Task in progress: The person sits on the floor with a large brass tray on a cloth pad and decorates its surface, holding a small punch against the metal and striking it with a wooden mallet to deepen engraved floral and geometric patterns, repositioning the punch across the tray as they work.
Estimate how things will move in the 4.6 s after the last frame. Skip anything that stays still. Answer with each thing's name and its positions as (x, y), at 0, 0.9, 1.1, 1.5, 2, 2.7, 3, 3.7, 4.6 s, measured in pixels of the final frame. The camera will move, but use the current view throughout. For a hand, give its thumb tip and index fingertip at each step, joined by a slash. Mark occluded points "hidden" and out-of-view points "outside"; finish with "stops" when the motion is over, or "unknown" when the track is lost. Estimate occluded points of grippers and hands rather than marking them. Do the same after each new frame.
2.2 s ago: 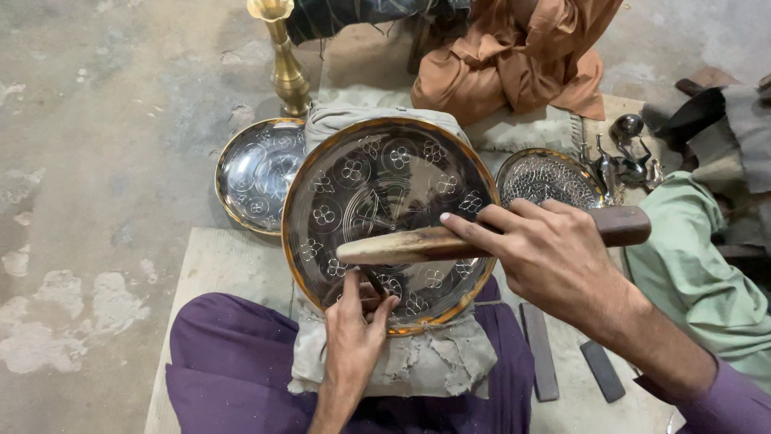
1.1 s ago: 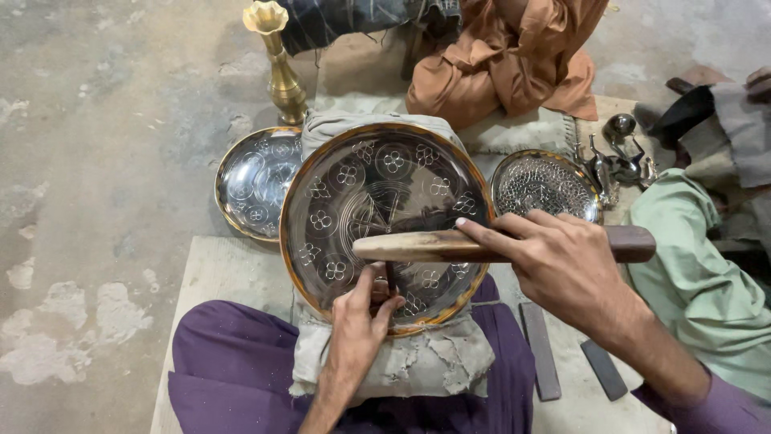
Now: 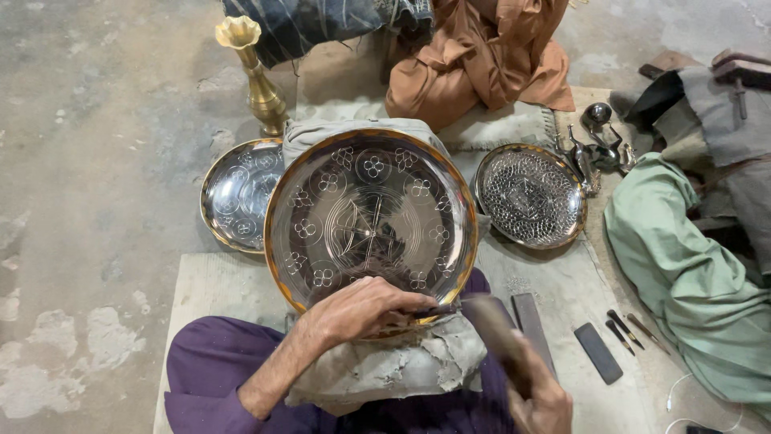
wooden mallet: (501, 344) (505, 375) (477, 368) (480, 364) (478, 358) (515, 344) (482, 349) (538, 315) (480, 255)
small metal punch: (434, 311) (433, 322) (432, 322) (425, 308) (423, 305) (437, 308) (434, 313) (418, 290) (367, 278)
left hand: (405, 324)/(437, 299) (402, 318)/(440, 309) (403, 318)/(437, 307) (404, 322)/(434, 298) (398, 319)/(427, 293) (410, 315)/(441, 296) (410, 313)/(439, 300) (403, 303)/(424, 274) (382, 292)/(364, 263)
right hand: (514, 382)/(524, 332) (453, 407)/(477, 386) (458, 399)/(495, 370) (468, 402)/(499, 370) (473, 407)/(496, 370) (488, 392)/(519, 362) (482, 393)/(507, 375) (495, 368)/(517, 332) (507, 315)/(515, 260)

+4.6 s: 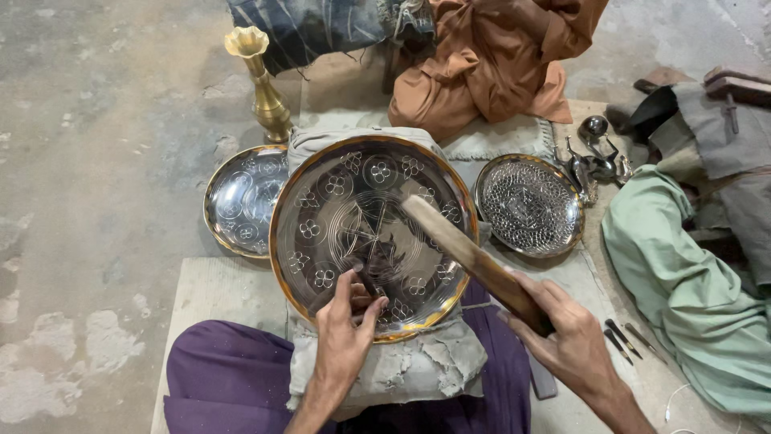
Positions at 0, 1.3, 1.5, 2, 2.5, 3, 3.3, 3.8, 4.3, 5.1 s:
wooden mallet: (479, 263) (480, 266) (467, 268) (482, 322) (489, 341) (510, 348) (493, 373) (478, 388) (489, 377) (500, 309)
small metal punch: (367, 285) (395, 281) (409, 281) (421, 310) (425, 316) (423, 303) (436, 327) (435, 338) (424, 310) (409, 300)
left hand: (382, 298)/(364, 269) (391, 304)/(390, 269) (392, 308)/(402, 272) (398, 324)/(428, 298) (400, 328)/(429, 304) (407, 321)/(431, 293) (409, 329)/(441, 314) (402, 336)/(439, 326) (401, 323)/(430, 297) (399, 323)/(421, 288)
right hand: (506, 322)/(514, 268) (520, 287)/(475, 235) (521, 312)/(499, 257) (518, 362)/(520, 330) (511, 390)/(514, 353) (497, 407)/(527, 366) (476, 428)/(503, 390) (463, 420)/(496, 398) (480, 429)/(506, 394) (534, 361)/(533, 305)

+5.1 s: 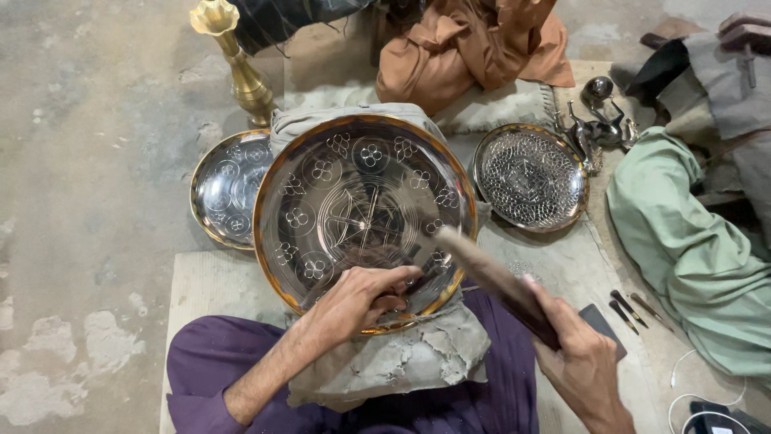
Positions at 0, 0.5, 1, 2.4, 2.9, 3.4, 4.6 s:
wooden mallet: (504, 287) (534, 357) (535, 350) (491, 307) (515, 304) (530, 298) (480, 232)
small metal punch: (410, 283) (434, 313) (395, 257) (422, 283) (430, 283) (427, 279) (374, 254)
left hand: (400, 307)/(421, 271) (409, 320)/(441, 301) (392, 277)/(400, 245) (403, 299)/(430, 271) (405, 296)/(435, 271) (401, 290)/(428, 267) (381, 272)/(371, 242)
right hand: (539, 336)/(537, 281) (521, 369)/(555, 344) (517, 374)/(550, 349) (519, 350)/(517, 306) (515, 340)/(532, 301) (520, 319)/(542, 287) (508, 287)/(512, 231)

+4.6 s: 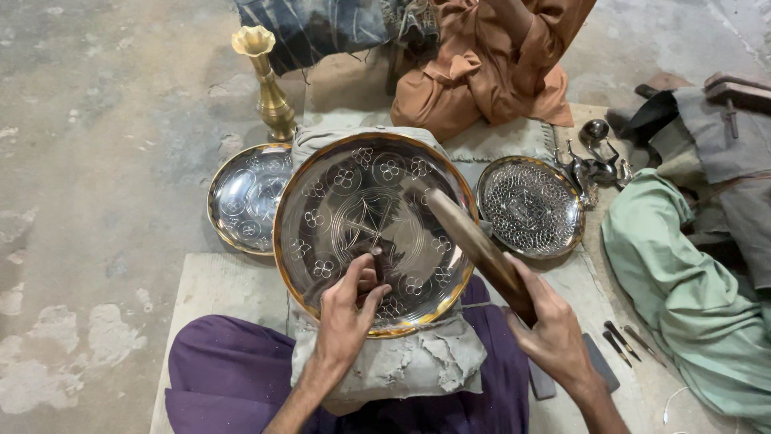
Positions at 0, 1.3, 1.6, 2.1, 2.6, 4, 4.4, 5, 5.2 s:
wooden mallet: (479, 253) (438, 205) (427, 246) (418, 217) (410, 214) (489, 252) (509, 262) (519, 247) (504, 250)
small metal punch: (377, 268) (392, 265) (401, 269) (386, 258) (389, 260) (409, 267) (384, 247) (404, 265) (407, 269)
left hand: (383, 286)/(375, 256) (395, 287)/(393, 254) (393, 292)/(398, 257) (392, 282)/(381, 251) (394, 282)/(388, 251) (397, 288)/(407, 253) (388, 279)/(383, 238) (395, 288)/(407, 252) (397, 292)/(409, 254)
right hand: (505, 309)/(510, 254) (479, 269)/(472, 202) (494, 285)/(462, 232) (477, 257)/(462, 207) (479, 248)/(453, 199) (496, 304)/(500, 261) (494, 315)/(508, 282) (498, 306)/(514, 292) (500, 302)/(514, 277)

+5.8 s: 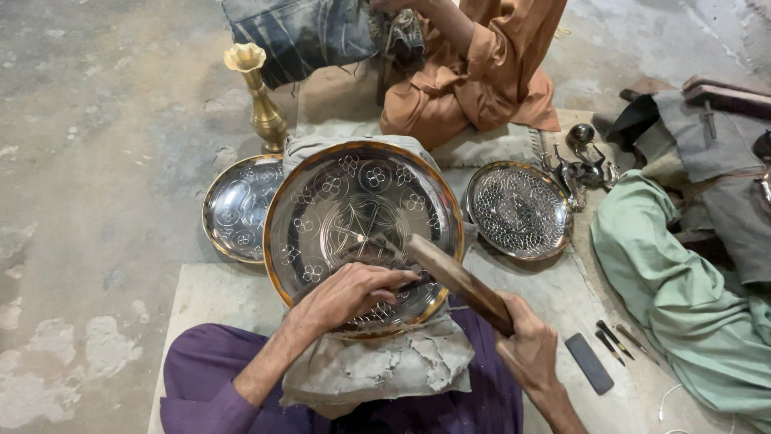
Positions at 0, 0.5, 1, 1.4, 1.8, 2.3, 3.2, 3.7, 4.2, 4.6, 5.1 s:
wooden mallet: (464, 285) (480, 292) (529, 320) (472, 294) (476, 259) (478, 219) (411, 227) (381, 208) (407, 207) (432, 245) (465, 275)
small metal punch: (407, 282) (415, 285) (421, 298) (416, 288) (403, 275) (393, 270) (369, 261) (368, 260) (382, 256) (401, 265) (411, 273)
left hand: (393, 305)/(416, 275) (397, 300)/(425, 277) (399, 302)/(426, 286) (395, 301)/(421, 279) (389, 293)/(402, 260) (384, 291)/(388, 257) (380, 280)/(365, 249) (380, 277)/(366, 246) (386, 280)/(377, 245) (394, 289)/(404, 252) (395, 292)/(418, 257)
right hand: (501, 327)/(495, 298) (501, 340)/(502, 310) (488, 326)/(503, 315) (478, 325)/(492, 310) (492, 308)/(489, 278) (469, 281)/(473, 254) (475, 257)/(452, 208) (444, 235)/(421, 189) (468, 243)/(452, 201) (493, 273)/(481, 239) (489, 311)/(495, 289)

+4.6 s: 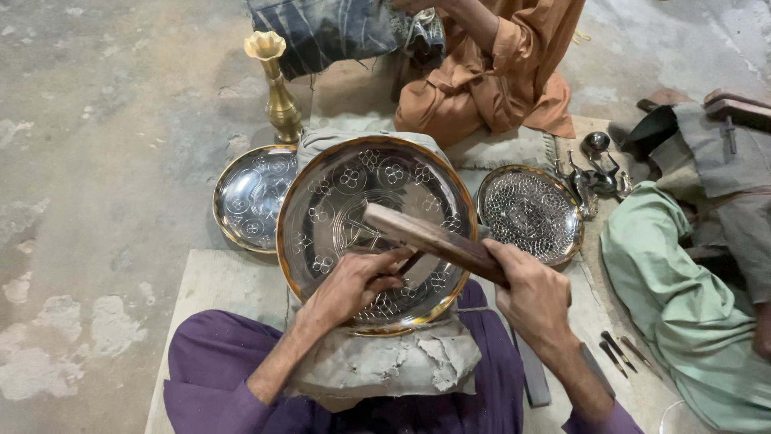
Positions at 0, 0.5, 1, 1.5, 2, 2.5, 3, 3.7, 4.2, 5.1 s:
wooden mallet: (440, 245) (470, 277) (518, 292) (496, 288) (524, 295) (523, 298) (510, 248) (438, 216) (434, 232) (499, 230)
small metal punch: (408, 263) (417, 271) (426, 283) (421, 278) (426, 283) (425, 285) (413, 267) (395, 256) (391, 265) (418, 267)
left hand: (400, 286)/(412, 250) (401, 289)/(425, 256) (406, 294)/(435, 274) (401, 289)/(427, 266) (407, 290)/(434, 272) (403, 289)/(432, 274) (396, 282)/(413, 251) (389, 279)/(389, 247) (389, 284)/(387, 253) (398, 283)/(419, 257)
right hand: (500, 276)/(490, 241) (492, 313)/(500, 292) (495, 314)/(506, 302) (494, 312)/(503, 298) (492, 314)/(504, 300) (488, 313)/(502, 293) (490, 288)/(498, 267) (496, 255)/(476, 206) (491, 263)/(472, 222) (490, 306)/(506, 283)

